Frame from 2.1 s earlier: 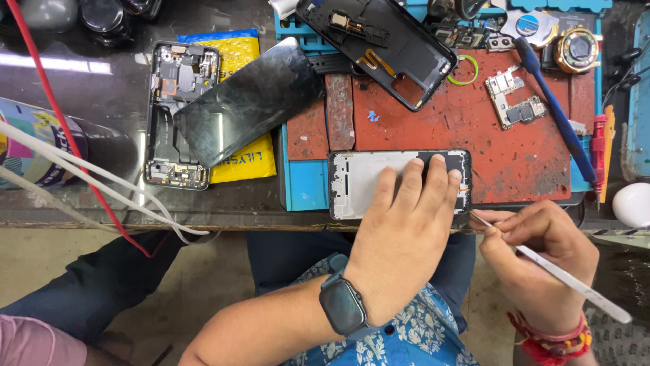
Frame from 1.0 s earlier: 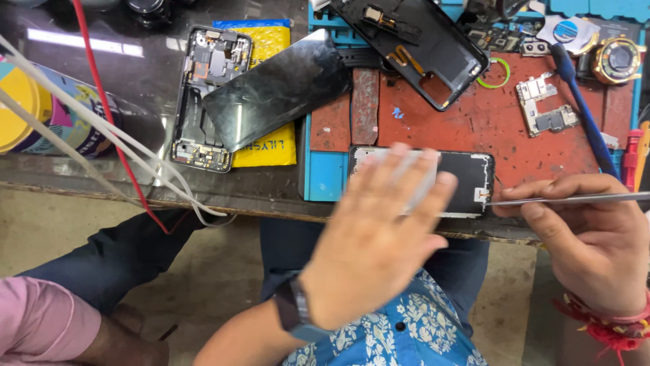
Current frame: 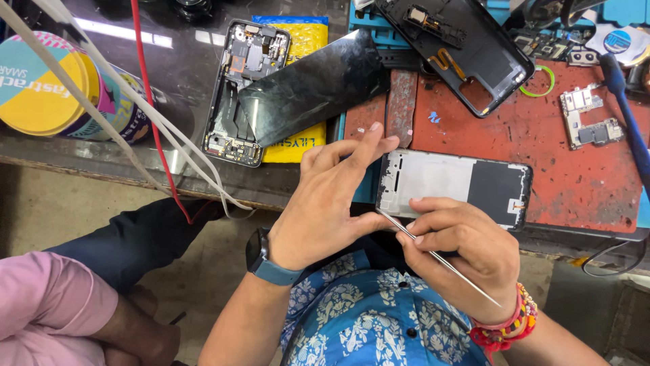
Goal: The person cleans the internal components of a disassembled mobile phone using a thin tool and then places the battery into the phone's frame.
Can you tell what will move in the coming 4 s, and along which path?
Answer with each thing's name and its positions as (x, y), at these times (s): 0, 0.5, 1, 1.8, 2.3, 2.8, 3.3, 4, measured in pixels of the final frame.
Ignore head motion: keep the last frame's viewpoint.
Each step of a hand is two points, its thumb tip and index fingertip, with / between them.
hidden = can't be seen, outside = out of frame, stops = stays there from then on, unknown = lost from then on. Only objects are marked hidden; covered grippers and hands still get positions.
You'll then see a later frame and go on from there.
thin metal tweezers: (439, 257) (431, 253) (437, 257) (445, 238) (458, 239) (507, 225) (529, 235) (504, 245)
left hand: (391, 228)/(377, 124) (392, 228)/(380, 131) (391, 225)/(384, 135) (397, 227)/(387, 139) (395, 228)/(387, 140) (397, 228)/(391, 141) stops
right hand: (400, 239)/(424, 243) (396, 231)/(418, 236) (397, 234)/(421, 240) (406, 216)/(417, 215) (414, 235)/(425, 232) (461, 233)/(472, 229) (477, 239)/(488, 235) (472, 237)/(476, 217)

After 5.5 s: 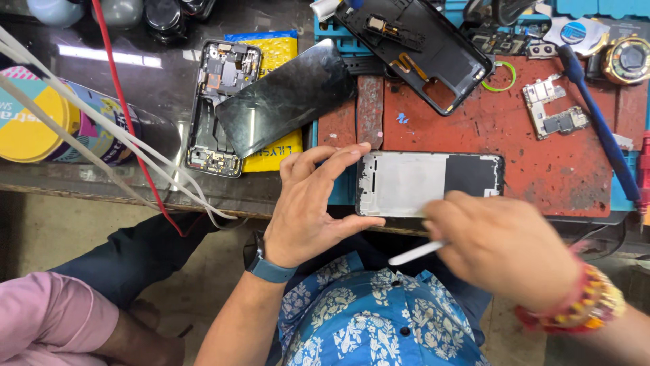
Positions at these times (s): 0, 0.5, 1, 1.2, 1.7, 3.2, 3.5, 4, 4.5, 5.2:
thin metal tweezers: (447, 241) (463, 239) (475, 240) (484, 241) (518, 249) (522, 255) (532, 249) (523, 247) (520, 249) (500, 257)
right hand: (433, 236)/(432, 218) (453, 236)/(453, 220) (460, 236)/(467, 219) (465, 238)/(472, 223) (471, 233)/(475, 211) (489, 236)/(489, 216) (496, 229)/(504, 221) (488, 232)/(496, 223) (491, 235)/(486, 212) (451, 240)/(466, 230)

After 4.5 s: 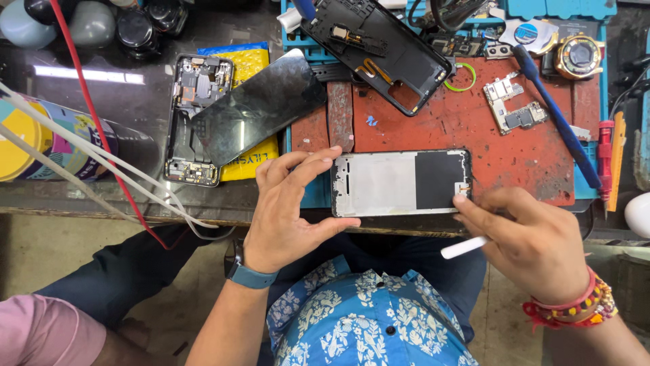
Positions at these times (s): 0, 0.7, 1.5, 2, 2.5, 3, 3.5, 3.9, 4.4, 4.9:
thin metal tweezers: (493, 238) (472, 247) (392, 232) (380, 230) (386, 227) (391, 224) (416, 235) (436, 239) (465, 158) (468, 170)
right hand: (466, 227)/(459, 205) (425, 234)/(438, 223) (380, 238)/(375, 217) (375, 236)/(363, 216) (383, 233)/(371, 214) (386, 236)/(376, 213) (395, 234)/(399, 216) (406, 227)/(411, 217) (441, 157)/(438, 144) (447, 127)/(432, 123)

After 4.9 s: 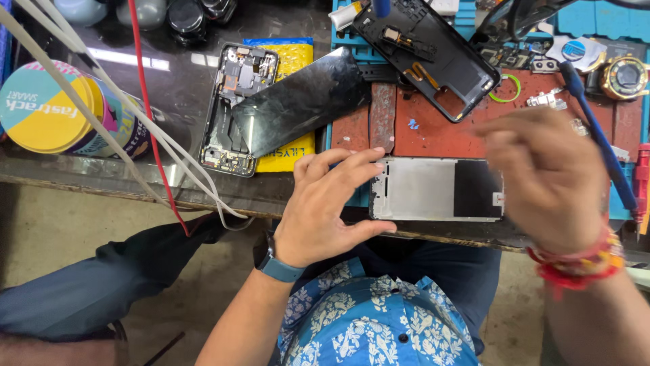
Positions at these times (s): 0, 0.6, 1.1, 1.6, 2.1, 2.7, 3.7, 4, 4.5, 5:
thin metal tweezers: (512, 182) (516, 198) (503, 192) (509, 191) (491, 189) (477, 186) (444, 172) (446, 174) (466, 190) (419, 166)
left hand: (389, 232)/(378, 167) (392, 232)/(393, 177) (392, 231)/(392, 180) (389, 229)/(392, 184) (388, 229)/(391, 186) (390, 231)/(395, 186) (389, 229)/(393, 187) (389, 229)/(394, 186) (389, 231)/(391, 189) (391, 232)/(392, 192)
right hand: (501, 137)/(483, 132) (474, 184)/(491, 186) (459, 181)/(478, 183) (463, 181)/(478, 181) (449, 180)/(463, 180) (438, 182)/(445, 177) (416, 173)/(411, 168) (416, 178)/(413, 172) (428, 178)/(421, 159) (380, 155)/(381, 139)

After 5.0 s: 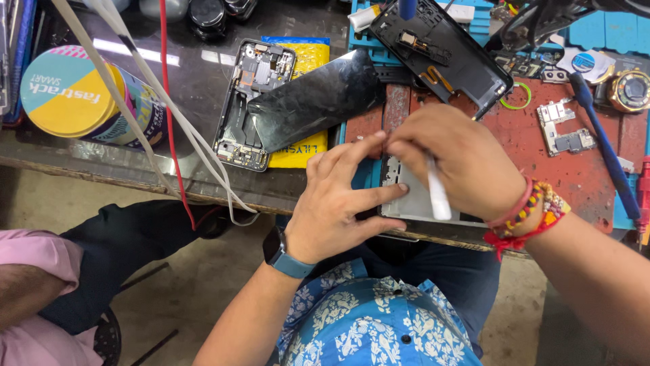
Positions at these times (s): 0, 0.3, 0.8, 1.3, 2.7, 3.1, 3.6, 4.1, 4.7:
thin metal tweezers: (432, 168) (466, 177) (461, 172) (456, 176) (447, 187) (453, 205) (454, 203) (454, 200) (456, 210)
left hand: (399, 232)/(403, 192) (400, 226)/(377, 167) (401, 225)/(368, 161) (402, 226)/(367, 163) (401, 225)/(367, 165) stops
right hand: (395, 155)/(396, 140) (427, 166)/(437, 157) (417, 173)/(438, 172) (414, 177)/(438, 176) (412, 194)/(435, 190) (418, 223)/(434, 212) (419, 222)/(435, 211) (413, 213)/(437, 203) (417, 223)/(434, 214)

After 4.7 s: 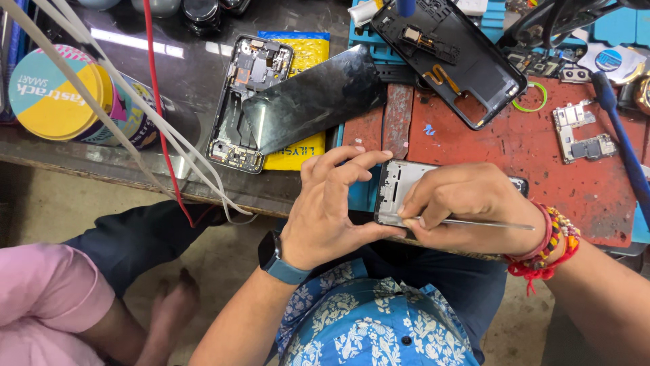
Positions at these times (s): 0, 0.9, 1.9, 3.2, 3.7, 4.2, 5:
thin metal tweezers: (457, 222) (453, 226) (454, 218) (438, 229) (406, 238) (406, 216) (455, 242)
left hand: (398, 233)/(370, 172) (396, 236)/(377, 159) (396, 233)/(378, 158) (395, 235)/(372, 165) stops
right hand: (416, 234)/(434, 225) (415, 240)/(434, 230) (409, 225)/(432, 220) (400, 237)/(387, 208) (384, 240)/(395, 227) (398, 220)/(392, 209) (412, 244)/(426, 238)

